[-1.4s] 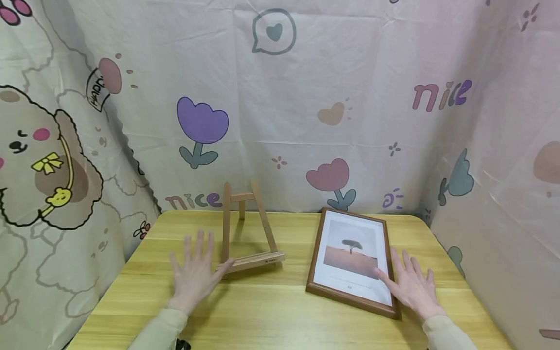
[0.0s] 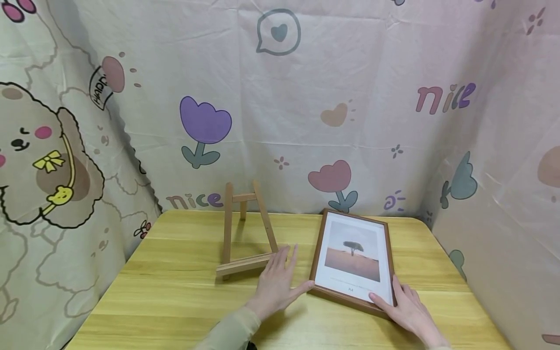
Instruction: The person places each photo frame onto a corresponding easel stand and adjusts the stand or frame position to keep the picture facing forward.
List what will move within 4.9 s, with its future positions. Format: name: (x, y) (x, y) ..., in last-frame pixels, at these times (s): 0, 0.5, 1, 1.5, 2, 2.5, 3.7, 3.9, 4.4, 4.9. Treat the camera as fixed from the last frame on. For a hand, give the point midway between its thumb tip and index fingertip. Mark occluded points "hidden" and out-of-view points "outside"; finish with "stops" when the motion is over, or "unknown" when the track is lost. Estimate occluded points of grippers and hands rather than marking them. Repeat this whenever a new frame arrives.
left hand: (300, 266) (311, 271) (315, 276) (318, 280) (317, 281) (316, 286) (318, 278) stops
right hand: (382, 287) (384, 291) (383, 299) (384, 302) (385, 305) (387, 309) (380, 300) stops

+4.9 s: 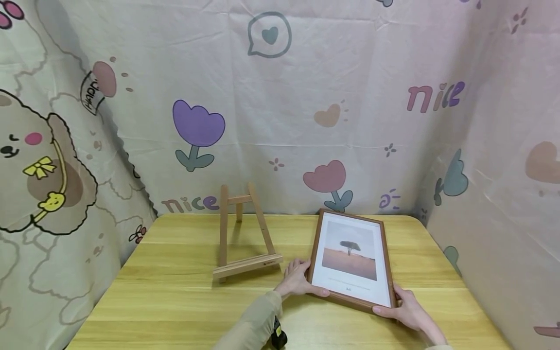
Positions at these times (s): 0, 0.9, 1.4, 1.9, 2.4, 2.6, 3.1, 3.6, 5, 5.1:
brown wooden photo frame with tree picture: (351, 259) (352, 253) (353, 248) (350, 241) (348, 234) (348, 231) (348, 223) (347, 219) (320, 207) (317, 206)
left hand: (315, 278) (314, 277) (314, 274) (312, 270) (310, 266) (309, 264) (307, 258) (305, 255) (281, 249) (279, 249)
right hand: (378, 296) (381, 294) (383, 290) (382, 285) (379, 279) (377, 276) (377, 270) (375, 265) (350, 251) (348, 250)

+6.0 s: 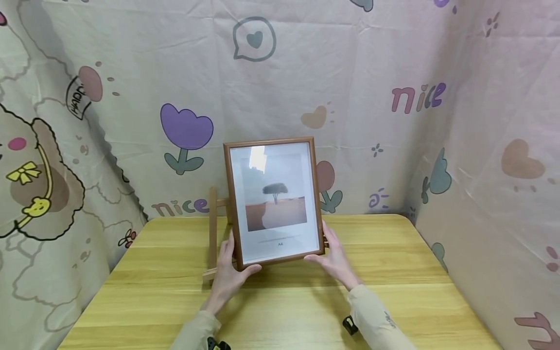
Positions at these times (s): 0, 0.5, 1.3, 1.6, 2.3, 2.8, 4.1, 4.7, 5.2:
brown wooden photo frame with tree picture: (275, 203) (257, 201) (237, 202) (232, 203) (228, 206) stops
left hand: (240, 250) (224, 250) (203, 252) (199, 253) (194, 255) stops
right hand: (308, 240) (293, 236) (273, 234) (268, 235) (263, 237) stops

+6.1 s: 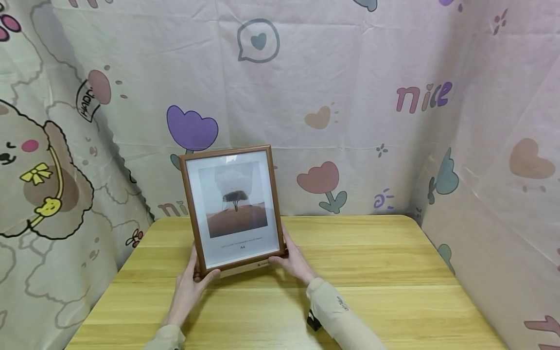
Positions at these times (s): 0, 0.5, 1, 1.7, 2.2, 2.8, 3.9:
brown wooden photo frame with tree picture: (234, 210) (234, 210) (234, 210) (240, 209) (243, 209) (248, 208) (256, 208)
small wooden easel stand: (244, 268) (245, 268) (244, 268) (248, 267) (251, 267) (254, 266) (260, 266)
left hand: (198, 259) (198, 258) (198, 259) (203, 256) (206, 255) (210, 255) (218, 253)
right hand: (269, 242) (269, 241) (270, 242) (274, 241) (277, 242) (281, 243) (288, 243)

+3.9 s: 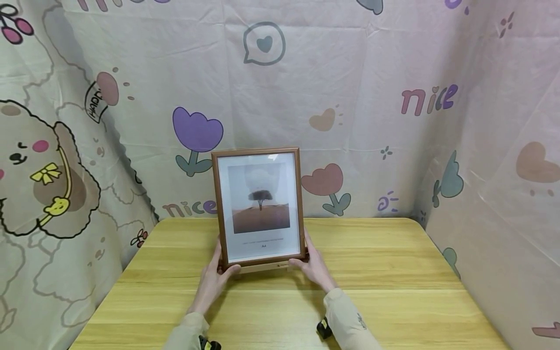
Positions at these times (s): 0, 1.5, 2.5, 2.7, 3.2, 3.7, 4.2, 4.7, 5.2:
brown wooden photo frame with tree picture: (260, 209) (272, 208) (282, 206) (283, 206) (287, 206) (291, 206) (294, 206) stops
small wooden easel stand: (264, 267) (275, 266) (282, 266) (283, 265) (286, 265) (289, 265) (291, 265) stops
left hand: (222, 254) (234, 251) (242, 249) (243, 249) (247, 249) (250, 247) (252, 246) stops
right hand: (291, 245) (303, 246) (310, 247) (312, 248) (316, 248) (319, 248) (321, 248) stops

